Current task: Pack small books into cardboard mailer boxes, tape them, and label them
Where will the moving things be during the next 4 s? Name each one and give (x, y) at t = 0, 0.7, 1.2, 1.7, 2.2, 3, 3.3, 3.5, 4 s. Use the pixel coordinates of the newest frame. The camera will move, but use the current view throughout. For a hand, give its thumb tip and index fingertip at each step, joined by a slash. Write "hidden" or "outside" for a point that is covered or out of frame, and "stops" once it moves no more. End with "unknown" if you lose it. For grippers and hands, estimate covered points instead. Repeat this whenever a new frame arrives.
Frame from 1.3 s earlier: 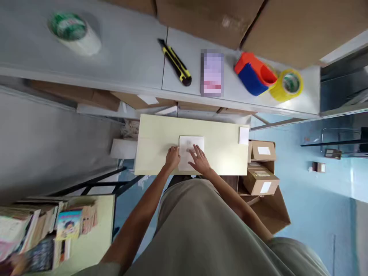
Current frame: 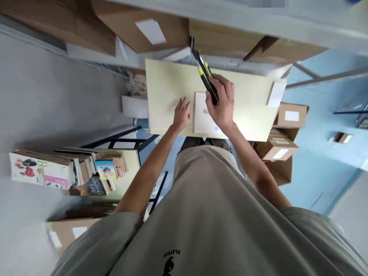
yellow and black utility knife: (205, 74) (201, 108) (195, 104) (193, 105) (194, 107) (194, 119) (194, 126) (194, 131) (203, 129)
right hand: (210, 93)/(206, 79) (197, 114)/(201, 102) (193, 111)/(194, 98) (191, 111)/(194, 100) (191, 113)/(194, 101) (194, 128)/(194, 113) (194, 134)/(194, 120) (195, 140)/(194, 126) (204, 140)/(204, 124)

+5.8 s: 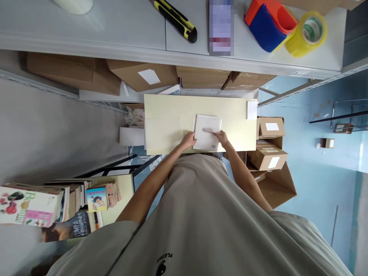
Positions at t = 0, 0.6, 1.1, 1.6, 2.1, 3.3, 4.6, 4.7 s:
white wrapped book: (207, 133) (224, 115) (243, 106) (235, 105) (244, 108) (237, 117) (177, 119) (169, 118)
left hand: (196, 140)/(197, 139) (208, 112)/(207, 114) (235, 104)/(224, 110) (238, 108)/(235, 111) (237, 106)/(224, 99) (240, 117)/(229, 116) unknown

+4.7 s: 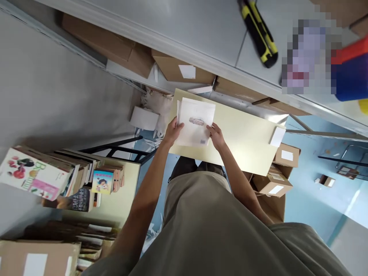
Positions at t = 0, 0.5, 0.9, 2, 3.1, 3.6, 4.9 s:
white wrapped book: (195, 123) (189, 117) stops
cardboard mailer box: (38, 259) (38, 259) (38, 259) (38, 259) (96, 246) (199, 179) (240, 135)
left hand: (185, 122)/(183, 116) (178, 119)/(176, 113) (149, 170)/(149, 157) outside outside (193, 217)/(194, 199) (222, 137)/(221, 129)
right hand: (207, 125)/(207, 123) (197, 122)/(199, 120) (174, 154)/(174, 145) (58, 269)/(72, 260) outside/(161, 268) (265, 224)/(265, 207) (265, 164)/(272, 151)

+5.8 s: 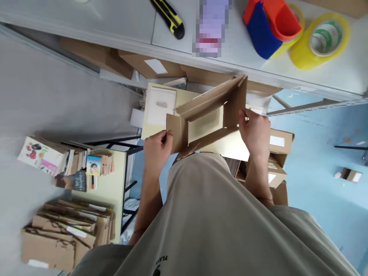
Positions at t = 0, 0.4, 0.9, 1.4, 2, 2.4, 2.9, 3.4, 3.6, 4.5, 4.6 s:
left hand: (171, 131)/(167, 145) (177, 111)/(174, 121) (187, 140)/(188, 122) (187, 121)/(175, 92) (192, 120)/(177, 82) (186, 114)/(184, 103) (183, 111)/(182, 107) (183, 112)/(181, 103) stops
right hand: (240, 111)/(236, 120) (234, 138)/(230, 140) (217, 141)/(217, 132) (227, 130)/(229, 130) (231, 128)/(244, 113) (231, 129)/(238, 110) (226, 128)/(228, 115) (227, 128)/(228, 116) (227, 128)/(228, 116) (227, 126)/(227, 115) (226, 125)/(227, 114)

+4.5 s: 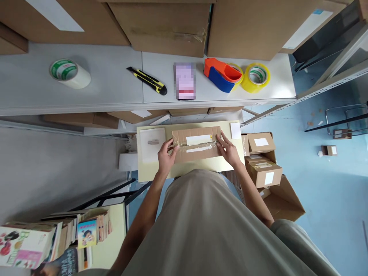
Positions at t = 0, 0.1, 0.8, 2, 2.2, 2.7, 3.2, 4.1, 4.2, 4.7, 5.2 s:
orange and blue tape dispenser: (223, 75) (223, 75) (223, 75) (223, 75) (223, 75) (223, 75) (219, 89) (178, 150) (176, 152) (181, 149) (176, 149)
left hand: (178, 146)/(174, 140) (178, 144)/(174, 138) (176, 143)/(174, 138) (176, 142)/(171, 136) (180, 140)/(175, 131) (201, 121)/(207, 120) (201, 133)/(200, 134) (154, 144)/(164, 142) (157, 144)/(162, 145) (159, 147)/(162, 151) (175, 145)/(175, 150)
right hand: (218, 144)/(215, 135) (218, 143)/(215, 134) (218, 142)/(215, 133) (218, 142)/(215, 134) (218, 142)/(216, 136) (220, 91)/(223, 79) (212, 103)/(218, 95) (178, 161)/(186, 149) (177, 163)/(183, 148) (171, 157)/(197, 154) (168, 153)/(190, 150)

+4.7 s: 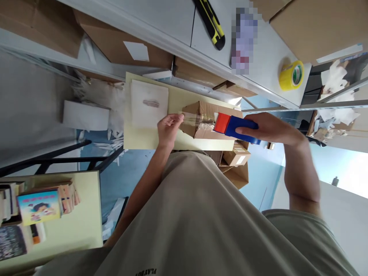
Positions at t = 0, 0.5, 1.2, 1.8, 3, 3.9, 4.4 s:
cardboard mailer box: (207, 121) (207, 121) (210, 122) (214, 124) (224, 123) (245, 131) (245, 131)
orange and blue tape dispenser: (236, 126) (222, 125) (221, 130) (225, 127) (242, 127) (268, 91) (265, 61)
left hand: (187, 114)/(182, 120) (190, 117)/(188, 122) (204, 131)/(205, 119) (204, 133)/(204, 116) (215, 140)/(205, 108) (260, 127)/(281, 106) (249, 112)/(256, 87)
right hand: (229, 133)/(243, 135) (217, 127)/(232, 129) (215, 130)/(230, 133) (219, 128)/(230, 130) (241, 128)/(244, 127) (273, 102)/(271, 99) (266, 67)/(273, 60)

